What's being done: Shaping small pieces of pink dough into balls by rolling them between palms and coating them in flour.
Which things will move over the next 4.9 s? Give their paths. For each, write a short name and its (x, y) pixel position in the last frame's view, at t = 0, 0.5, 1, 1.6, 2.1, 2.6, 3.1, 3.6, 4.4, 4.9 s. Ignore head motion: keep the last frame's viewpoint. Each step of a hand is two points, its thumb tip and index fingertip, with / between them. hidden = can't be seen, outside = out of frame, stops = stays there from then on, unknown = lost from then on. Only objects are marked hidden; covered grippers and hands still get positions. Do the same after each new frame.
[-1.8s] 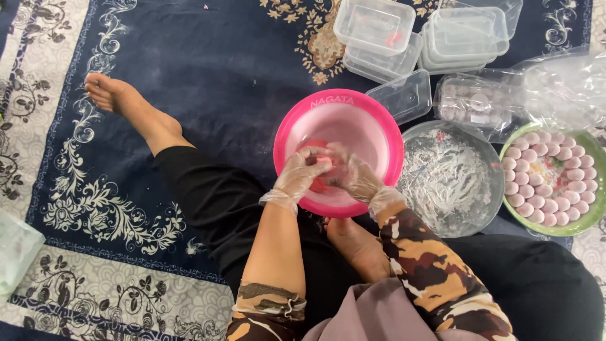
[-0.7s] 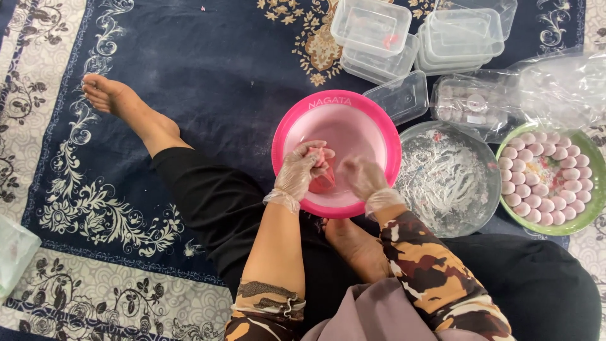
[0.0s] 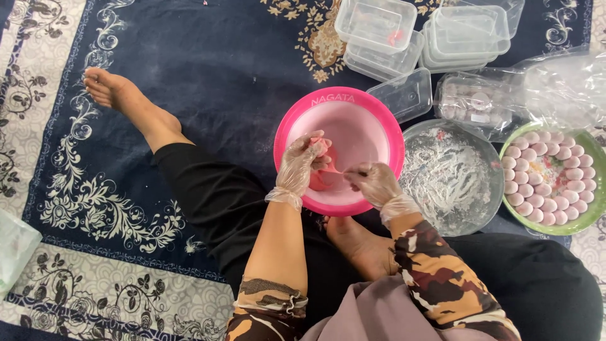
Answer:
small piece of pink dough: (320, 147) (346, 154) (399, 189) (472, 215) (463, 199) (461, 200) (456, 196) (461, 198) (453, 198) (457, 207)
left hand: (320, 146)/(319, 132) (344, 151)/(349, 147) (397, 194)/(390, 181) (464, 211)/(459, 208) (466, 208)/(451, 191) (463, 207)/(451, 197) (455, 198)/(448, 193) (465, 204)/(452, 190) (446, 194)/(435, 183) (463, 215)/(453, 194)
right hand: (345, 174)/(344, 173) (352, 160)/(358, 152) (396, 207)/(398, 178) (486, 217)/(480, 202) (472, 202)/(464, 193) (476, 183)/(472, 179) (447, 208)/(452, 201) (463, 200)/(460, 187) (468, 203)/(458, 189) (463, 213)/(454, 194)

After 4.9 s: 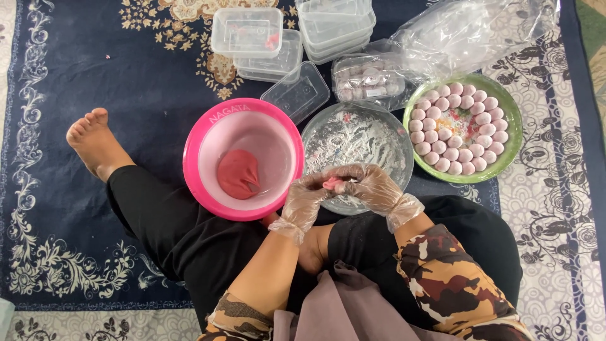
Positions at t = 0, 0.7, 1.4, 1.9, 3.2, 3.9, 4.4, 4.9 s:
small piece of pink dough: (332, 184) (331, 176) (342, 167) (324, 163) (335, 174) (327, 170) (329, 175) (333, 168)
left hand: (342, 189)/(334, 172) (328, 179)/(325, 176) (318, 171)/(327, 175) (319, 168)/(325, 157) (333, 175)/(329, 174) (326, 175)/(322, 168) (333, 175)/(328, 171) (313, 168)/(310, 169)
right hand: (327, 189)/(324, 173) (333, 174)/(332, 168) (361, 149)/(367, 150) (344, 158)/(338, 161) (344, 167)/(345, 161) (324, 174)/(327, 163) (329, 181)/(329, 165) (352, 159)/(354, 151)

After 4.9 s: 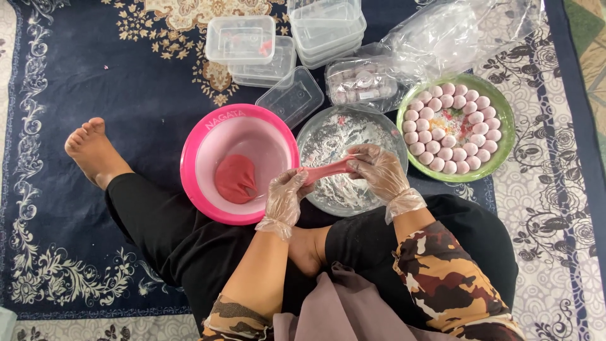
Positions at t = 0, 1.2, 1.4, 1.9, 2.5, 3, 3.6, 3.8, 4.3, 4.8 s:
small piece of pink dough: (328, 170) (330, 176) (326, 177) (326, 182) (331, 174) (319, 176) (321, 177) (316, 177) (327, 177) (325, 175)
left hand: (308, 171)/(305, 172) (324, 178)/(324, 169) (327, 178)/(324, 174) (324, 179)/(321, 175) (320, 175)/(319, 173) (321, 175)/(320, 170) (326, 183)/(318, 174) (318, 176)/(312, 170) (329, 181)/(322, 174) (330, 179)/(326, 174)
right hand: (346, 161)/(348, 153) (330, 172)/(328, 165) (317, 189)/(323, 166) (328, 175)/(325, 170) (343, 160)/(343, 154) (321, 182)/(317, 160) (322, 179)/(318, 171) (317, 175)/(308, 167) (322, 186)/(322, 169) (323, 172)/(323, 168)

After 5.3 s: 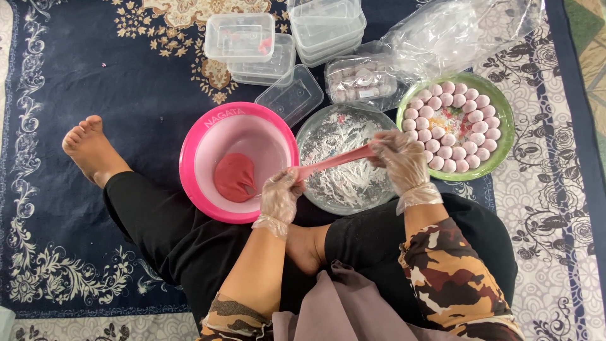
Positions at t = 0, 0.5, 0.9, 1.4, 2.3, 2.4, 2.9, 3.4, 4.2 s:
small piece of pink dough: (334, 161) (323, 185) (331, 168) (333, 183) (322, 177) (323, 177) (324, 179) (328, 173) (322, 179)
left hand: (297, 170)/(298, 171) (325, 178)/(330, 175) (328, 176)/(328, 164) (335, 184)/(330, 182) (330, 181)/(323, 170) (327, 178)/(324, 173) (321, 170)/(317, 175) (324, 176)/(319, 174) (332, 181)/(324, 172)
right hand: (368, 144)/(373, 138) (309, 196)/(310, 192) (337, 165)/(330, 165) (328, 178)/(331, 160) (320, 185)/(323, 170) (325, 180)/(326, 170) (327, 171)/(330, 166) (329, 169)/(337, 167) (324, 184)/(322, 173)

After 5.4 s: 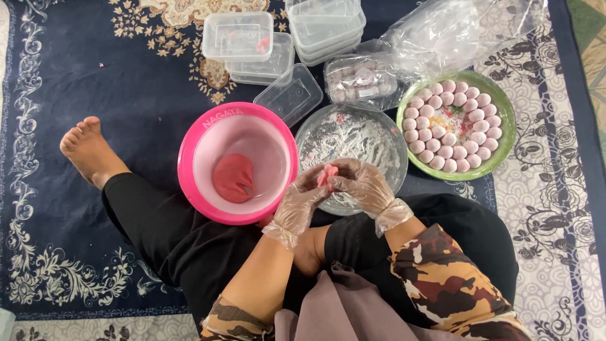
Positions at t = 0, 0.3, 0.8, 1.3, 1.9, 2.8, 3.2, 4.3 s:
small piece of pink dough: (328, 175) (319, 181) (323, 182) (324, 179) (330, 189) (332, 191) (329, 182) hidden
left hand: (331, 186)/(323, 165) (322, 178)/(317, 175) (326, 180)/(321, 174) (324, 180)/(317, 173) (326, 187)/(324, 181) (325, 186)/(321, 189) (323, 180)/(317, 178) (289, 182)/(290, 156)
right hand: (316, 178)/(318, 162) (327, 179)/(319, 170) (319, 187)/(323, 174) (315, 189)/(316, 176) (316, 202)/(311, 181) (329, 201)/(327, 191) (319, 193)/(318, 166) (292, 191)/(291, 166)

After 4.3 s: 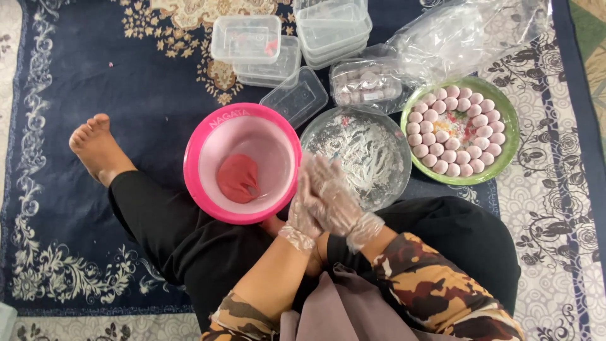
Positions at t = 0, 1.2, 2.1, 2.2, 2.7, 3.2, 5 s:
small piece of pink dough: hidden hidden (307, 199) hidden hidden hidden (330, 176)
left hand: (296, 181)/(298, 156) (281, 178)/(324, 168) (263, 177)/(306, 162) (253, 172)/(293, 152) (283, 214)/(276, 175) (256, 167)/(291, 146) (277, 169)/(294, 157)
right hand: (299, 190)/(298, 166) (344, 161)/(319, 142) (305, 232)/(289, 176) (293, 244)/(283, 183) (294, 233)/(286, 178) (283, 270)/(267, 211) (316, 188)/(315, 174)

